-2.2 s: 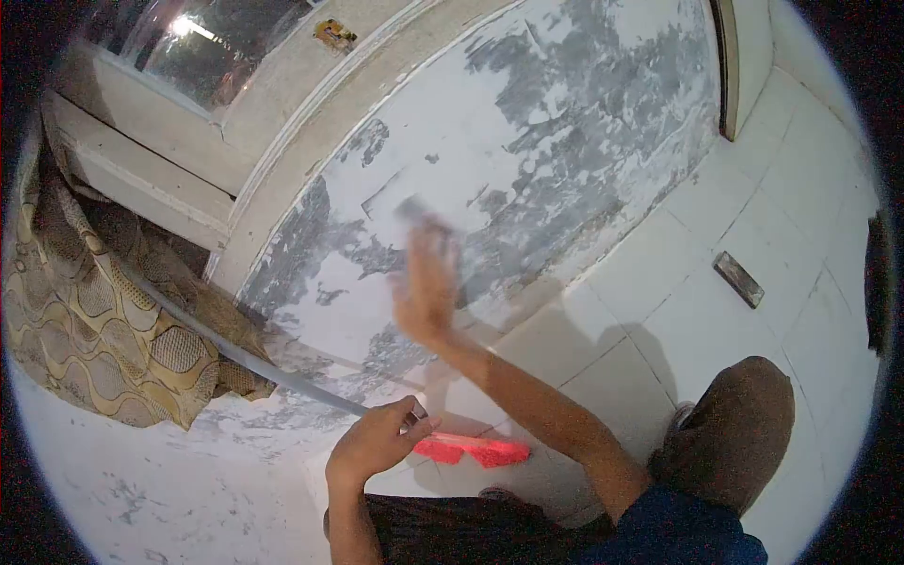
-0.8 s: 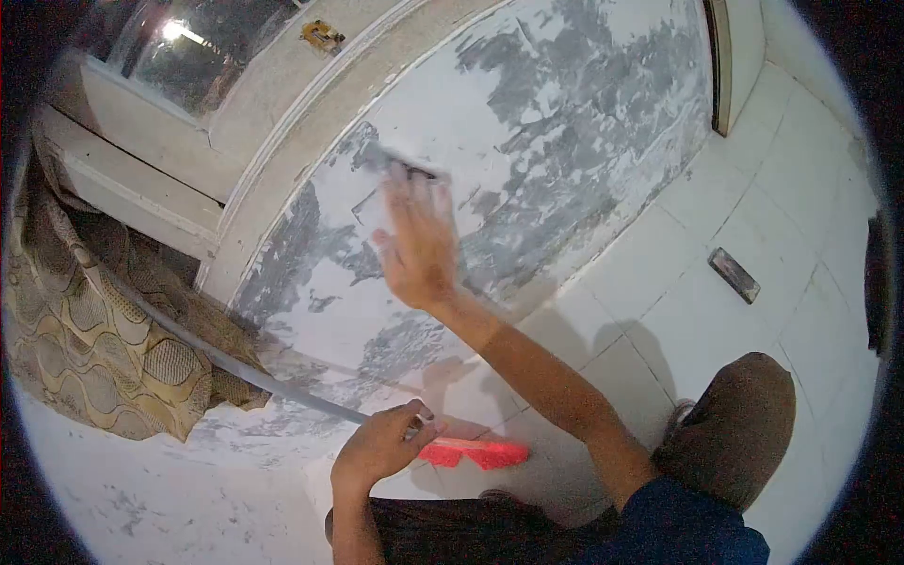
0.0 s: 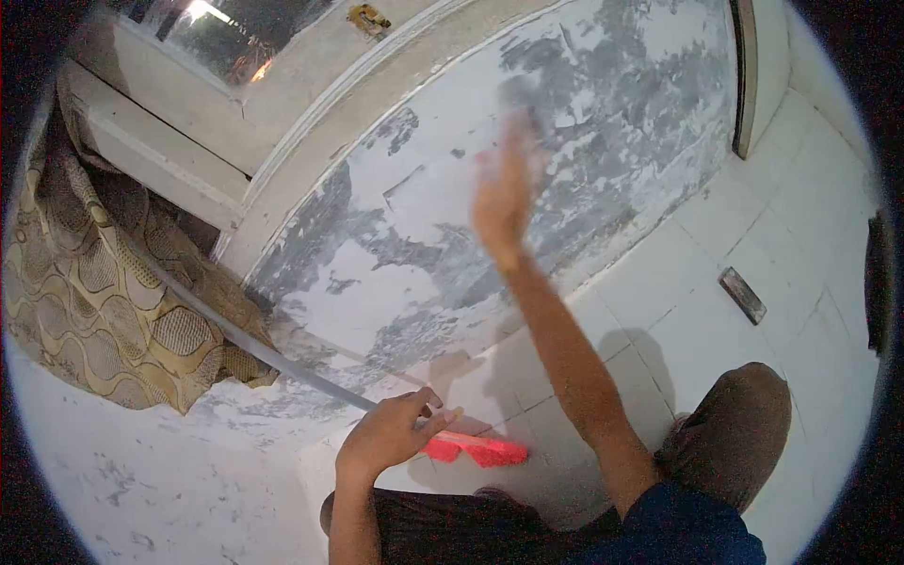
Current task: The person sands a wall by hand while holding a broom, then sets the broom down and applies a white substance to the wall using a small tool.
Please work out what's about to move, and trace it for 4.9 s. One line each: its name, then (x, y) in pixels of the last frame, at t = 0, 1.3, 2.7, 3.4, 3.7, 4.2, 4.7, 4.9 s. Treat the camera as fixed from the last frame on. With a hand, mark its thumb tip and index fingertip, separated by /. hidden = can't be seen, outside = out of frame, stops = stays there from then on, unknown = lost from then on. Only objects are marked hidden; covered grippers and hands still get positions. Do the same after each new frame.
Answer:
folded gray-white sandpaper: (518, 105) (480, 146) (463, 240) (397, 168) (434, 142) (411, 144) (353, 206) (403, 149)
left hand: (454, 417)/(434, 413) (437, 433)/(421, 411) (445, 416)/(430, 395) (447, 422)/(433, 397) (442, 420)/(426, 402) (439, 422)/(425, 404) (452, 414)/(440, 391) (446, 415)/(431, 393)
right hand: (474, 157)/(510, 113) (485, 169)/(482, 153) (449, 255)/(441, 242) (402, 193)/(389, 171) (422, 174)/(411, 136) (412, 178)/(406, 142) (363, 218)/(335, 195) (397, 179)/(376, 145)

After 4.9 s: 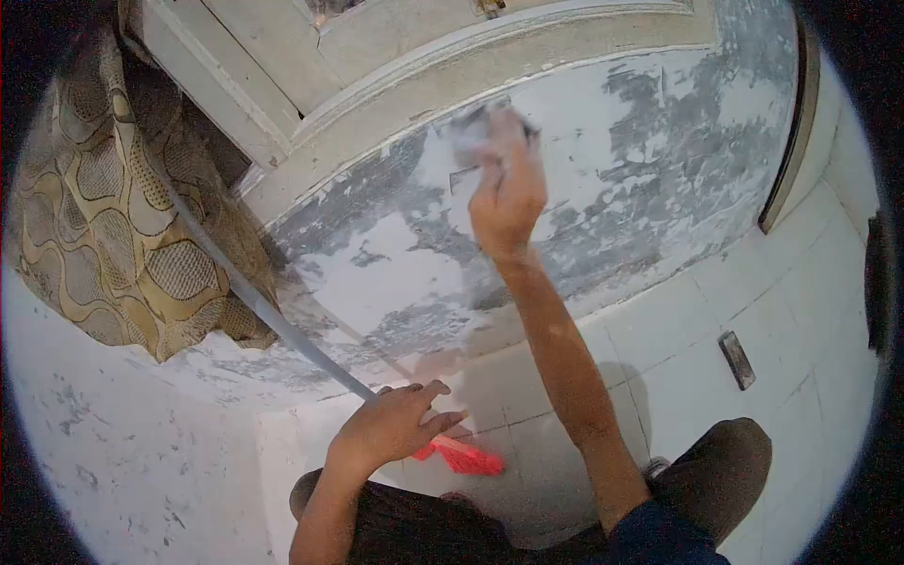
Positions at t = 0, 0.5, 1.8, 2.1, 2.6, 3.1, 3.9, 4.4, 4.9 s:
folded gray-white sandpaper: (490, 134) (493, 141) (450, 165) (444, 192) (447, 161) (419, 163) (541, 124) (541, 139) (500, 190)
left hand: (457, 420)/(441, 393) (457, 426)/(439, 401) (464, 430)/(451, 404) (464, 428)/(446, 401) (460, 442)/(442, 411) (481, 426)/(465, 395) (482, 428)/(462, 401) (473, 428)/(455, 402) (483, 422)/(466, 396)
right hand: (473, 163)/(465, 121) (498, 166)/(514, 120) (447, 190)/(445, 146) (439, 215)/(419, 184) (447, 180)/(430, 148) (438, 177)/(435, 131) (534, 146)/(541, 106) (523, 159)/(547, 118) (493, 210)/(509, 169)

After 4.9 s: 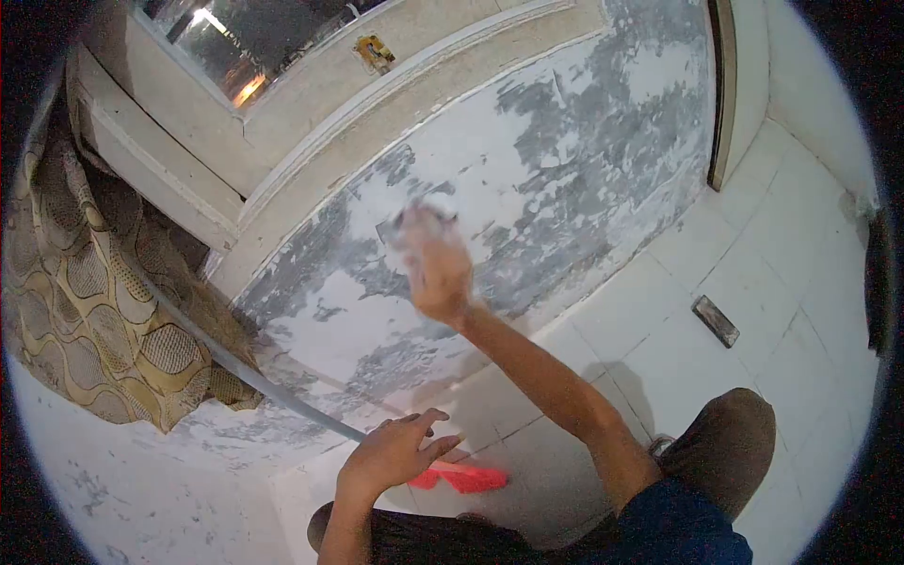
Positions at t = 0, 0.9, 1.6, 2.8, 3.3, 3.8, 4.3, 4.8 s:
folded gray-white sandpaper: (422, 229) (431, 202) (532, 139) (386, 208) (421, 164) (394, 173) (408, 160) (434, 136)
right hand: (422, 248)/(424, 209) (426, 240)/(420, 192) (491, 176)/(526, 134) (391, 255)/(379, 198) (401, 224)/(405, 163) (376, 232)/(391, 166) (388, 221)/(400, 155) (409, 196)/(427, 134)

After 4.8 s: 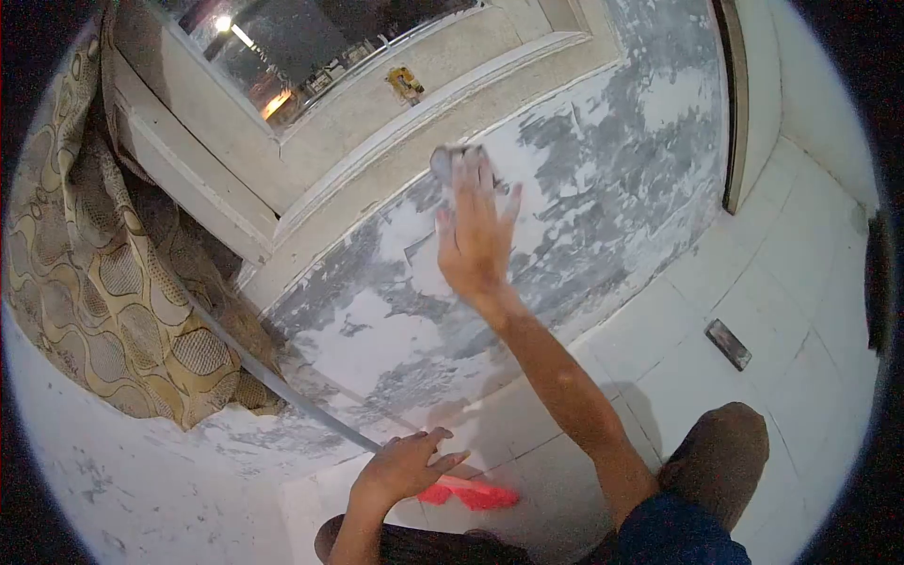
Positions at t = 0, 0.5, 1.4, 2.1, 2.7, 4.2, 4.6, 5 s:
folded gray-white sandpaper: (460, 167) (511, 152) (477, 219) (525, 143) (492, 171) (564, 217) (565, 247) (507, 251)
left hand: (463, 459)/(445, 440) (463, 464)/(446, 442) (471, 457)/(453, 438) (476, 465)/(460, 445) (485, 464)/(468, 441) (472, 467)/(457, 442) (475, 462)/(458, 442) (481, 456)/(463, 437)
right hand: (436, 222)/(454, 165) (481, 195)/(510, 144) (454, 261)/(474, 211) (482, 184)/(524, 139) (447, 222)/(486, 167) (520, 234)/(554, 204) (515, 265)/(546, 236) (494, 286)/(504, 249)

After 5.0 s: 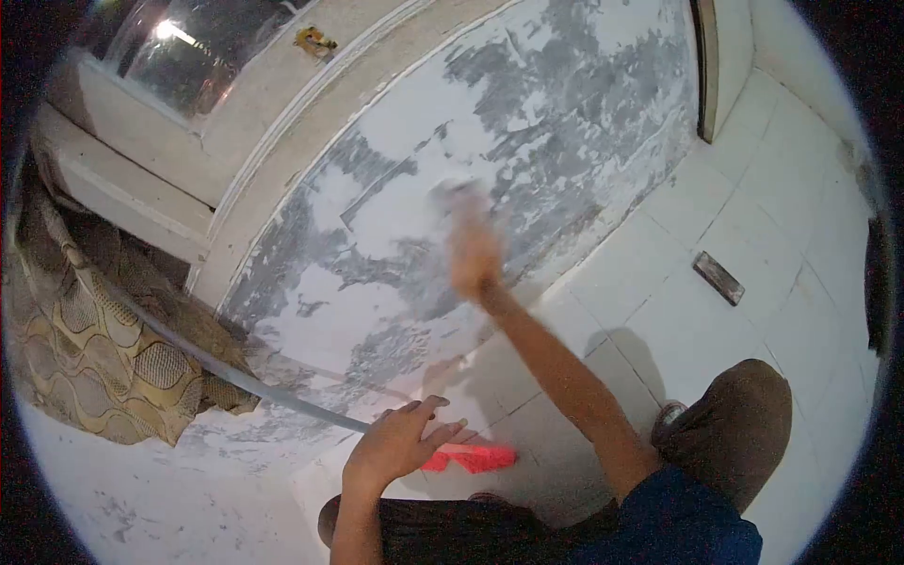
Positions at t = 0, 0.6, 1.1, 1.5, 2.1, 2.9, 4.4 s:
folded gray-white sandpaper: (459, 199) (408, 286) (546, 190) (535, 225) (561, 222) (577, 262) (603, 222)
left hand: (458, 426)/(439, 406) (461, 436)/(442, 410) (485, 417)/(466, 390) (549, 368)/(517, 349) (551, 295)/(545, 284) (564, 270)/(555, 261) (571, 240)/(575, 238)
right hand: (451, 239)/(455, 197) (425, 319)/(404, 289) (542, 188)/(546, 185) (545, 220)/(544, 221) (571, 213)/(572, 206) (590, 249)/(600, 250) (623, 211)/(609, 221)

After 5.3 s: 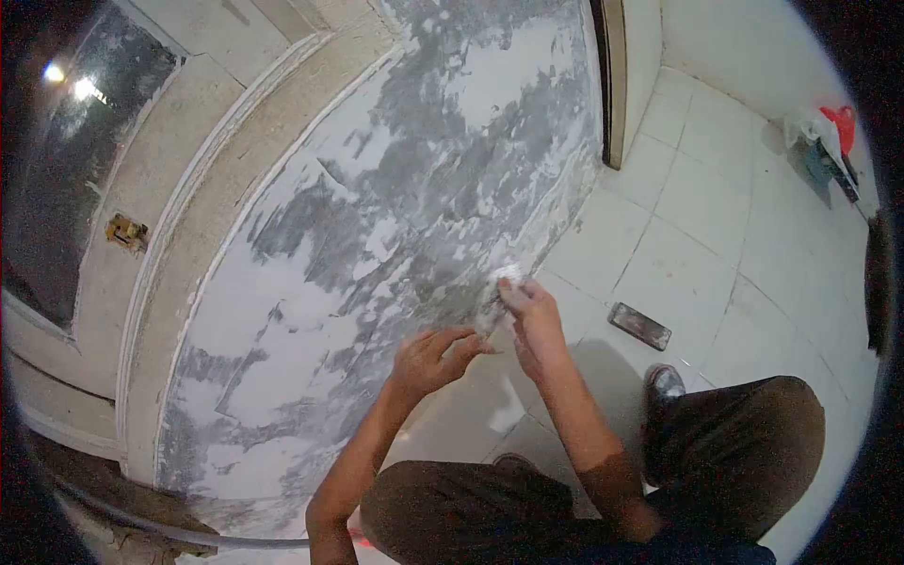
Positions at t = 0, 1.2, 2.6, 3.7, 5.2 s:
folded gray-white sandpaper: (497, 299) (420, 269) (395, 143) (395, 216) (437, 269)
left hand: (472, 352)/(479, 342) (525, 466)/(503, 424) (535, 442)/(504, 413) (525, 432)/(498, 398) (531, 431)/(495, 425)
right hand: (495, 285)/(489, 286) (408, 305)/(396, 301) (377, 173)/(366, 140) (382, 248)/(363, 239) (419, 295)/(412, 291)

